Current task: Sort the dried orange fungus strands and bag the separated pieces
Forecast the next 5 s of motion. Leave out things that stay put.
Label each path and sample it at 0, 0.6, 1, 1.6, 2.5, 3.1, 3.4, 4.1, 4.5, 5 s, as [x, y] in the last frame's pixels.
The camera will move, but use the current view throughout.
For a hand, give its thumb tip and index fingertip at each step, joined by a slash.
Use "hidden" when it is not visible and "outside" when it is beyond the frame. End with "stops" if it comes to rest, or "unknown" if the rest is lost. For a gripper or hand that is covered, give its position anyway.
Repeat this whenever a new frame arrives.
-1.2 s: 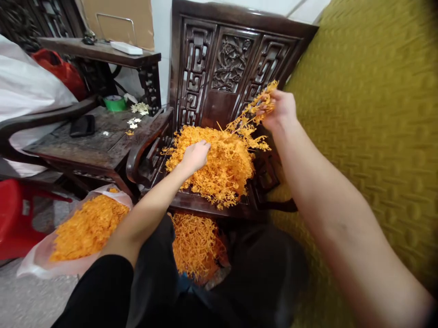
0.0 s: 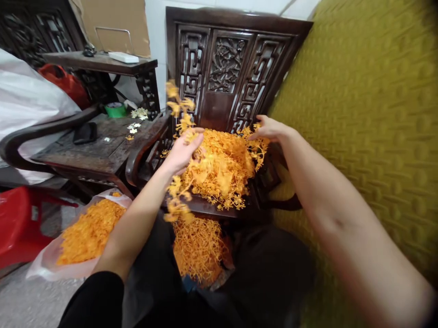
branched orange sprig: [182, 155] [190, 202] [175, 200] [181, 201] [188, 196] [198, 188] [194, 189] [216, 196] [206, 194] [212, 226]
handful of small orange tufts: hidden hidden hidden [273, 158] [283, 156] [241, 162] [241, 163] [239, 183] [251, 176] [263, 168]
left hand: [204, 128]/[202, 130] [218, 162]/[217, 176] [217, 175]/[200, 187] [222, 187]/[201, 190] [233, 181]/[214, 187] [224, 159]/[216, 172] [222, 157]/[214, 171] [236, 177]/[225, 170] [227, 174]/[212, 168] [228, 226]/[225, 215]
right hand: [249, 139]/[260, 117] [252, 141]/[238, 144] [270, 148]/[266, 148] [272, 149]/[262, 157] [288, 147]/[271, 158] [243, 164]/[239, 160] [245, 162]/[241, 158] [232, 167]/[228, 162] [233, 165]/[223, 166] [262, 152]/[261, 160]

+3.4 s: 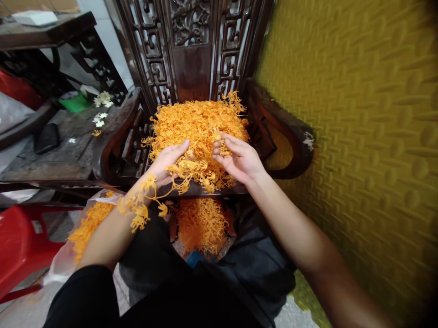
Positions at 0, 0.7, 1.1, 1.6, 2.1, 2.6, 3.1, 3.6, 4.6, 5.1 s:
branched orange sprig: [168, 184] [195, 187] [184, 186] [193, 220] [176, 200] [180, 208] [184, 200] [183, 190] [193, 188] [195, 176]
handful of small orange tufts: [219, 141] [220, 166] [234, 154] [249, 140] [235, 151] [240, 144] [248, 135] [257, 123] [245, 133] [241, 136]
left hand: [193, 139]/[191, 157] [215, 161]/[203, 154] [203, 159]/[186, 154] [211, 218]/[207, 206] [196, 157]/[187, 177] [204, 158]/[189, 182] [199, 171]/[191, 173] [191, 163]/[184, 164] [205, 162]/[200, 172] [188, 158]/[194, 158]
right hand: [224, 140]/[220, 134] [210, 149]/[204, 144] [209, 146]/[201, 149] [245, 121]/[246, 131] [231, 144]/[222, 135] [223, 128]/[225, 138] [214, 153]/[202, 146] [259, 117]/[254, 132] [208, 150]/[207, 152] [234, 134]/[231, 136]

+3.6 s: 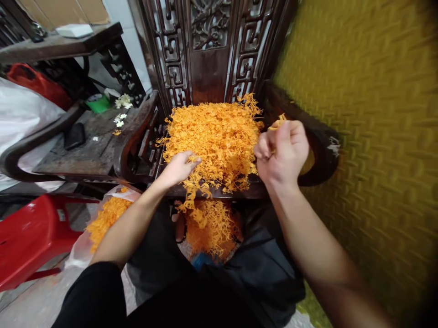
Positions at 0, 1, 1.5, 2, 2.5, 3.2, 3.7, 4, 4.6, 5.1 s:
branched orange sprig: [195, 190] [206, 188] [208, 177] [208, 169] [202, 157] [185, 169] [214, 172] [216, 169] [218, 184] [216, 182]
handful of small orange tufts: [279, 124] [262, 135] [257, 138] [258, 142] [259, 147] [287, 132] hidden hidden hidden hidden
left hand: [204, 163]/[197, 164] [219, 163]/[214, 173] [203, 158]/[209, 158] [209, 158]/[199, 152] [199, 142]/[196, 143] [196, 149]/[185, 148] [210, 155]/[207, 151] [207, 156]/[199, 152] [214, 162]/[208, 155] [229, 169]/[218, 159]
right hand: [282, 118]/[274, 134] [222, 151]/[221, 152] [250, 135]/[246, 137] [245, 132]/[236, 133] [257, 123]/[248, 129] [287, 112]/[284, 130] [222, 150]/[218, 151] [241, 138]/[244, 149] [214, 163]/[212, 160] [215, 151]/[217, 156]

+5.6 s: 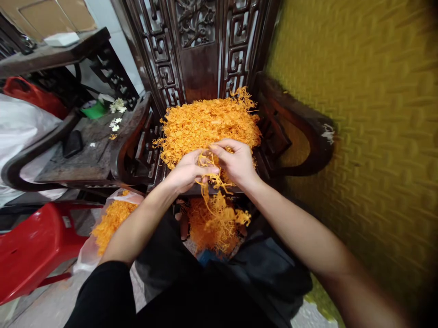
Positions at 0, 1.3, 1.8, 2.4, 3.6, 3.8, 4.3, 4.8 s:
branched orange sprig: [216, 190] [190, 156] [189, 173] [206, 179] [195, 187] [197, 191] [202, 190] [197, 193]
handful of small orange tufts: hidden hidden hidden hidden [243, 143] [238, 148] [226, 156] [273, 123]
left hand: [223, 175]/[216, 158] [193, 140]/[186, 142] [177, 129]/[168, 142] [210, 151]/[205, 156] [207, 161]/[199, 164] [209, 163]/[202, 163] [215, 170]/[208, 174] [213, 169]/[206, 173]
right hand: [212, 142]/[216, 147] [239, 133]/[235, 130] [226, 141]/[225, 162] [212, 143]/[221, 157] [240, 127]/[244, 130] [233, 140]/[235, 137] [213, 156]/[212, 151] [264, 112]/[267, 126]

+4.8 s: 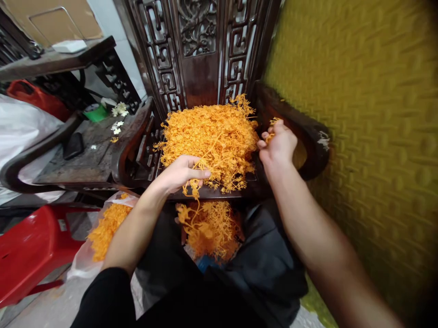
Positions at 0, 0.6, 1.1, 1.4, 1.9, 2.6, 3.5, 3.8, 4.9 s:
branched orange sprig: [197, 196] [199, 185] [194, 170] [195, 173] [195, 168] [196, 162] [155, 137] [153, 135] [162, 140]
handful of small orange tufts: [272, 130] [214, 164] [257, 144] [223, 161] hidden hidden [243, 154] [234, 158] hidden
left hand: [214, 173]/[206, 176] [209, 173]/[204, 178] [193, 147]/[187, 153] [196, 150]/[191, 155] [190, 140]/[183, 144] [206, 147]/[193, 150] [169, 129]/[162, 136] [171, 129]/[162, 137] [174, 136]/[165, 141]
right hand: [263, 119]/[266, 133] [201, 165]/[202, 162] [247, 132]/[253, 134] [206, 162]/[206, 155] [203, 157]/[207, 165] [206, 160]/[202, 155] [235, 137]/[237, 139] [222, 147]/[224, 145] unknown

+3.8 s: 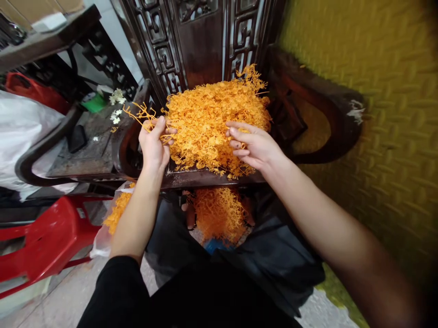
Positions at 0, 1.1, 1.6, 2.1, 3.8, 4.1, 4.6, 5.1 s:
branched orange sprig: [149, 123] [159, 127] [147, 127] [145, 122] [189, 165] [198, 162] [189, 175] [200, 178]
handful of small orange tufts: [241, 141] hidden hidden hidden hidden hidden [270, 119] [229, 150]
left hand: [167, 114]/[160, 124] [171, 122]/[162, 129] [163, 123]/[152, 131] [166, 120]/[158, 128] [202, 129]/[200, 138] [200, 126]/[198, 135] [209, 150]/[202, 155] [216, 172]/[210, 175]

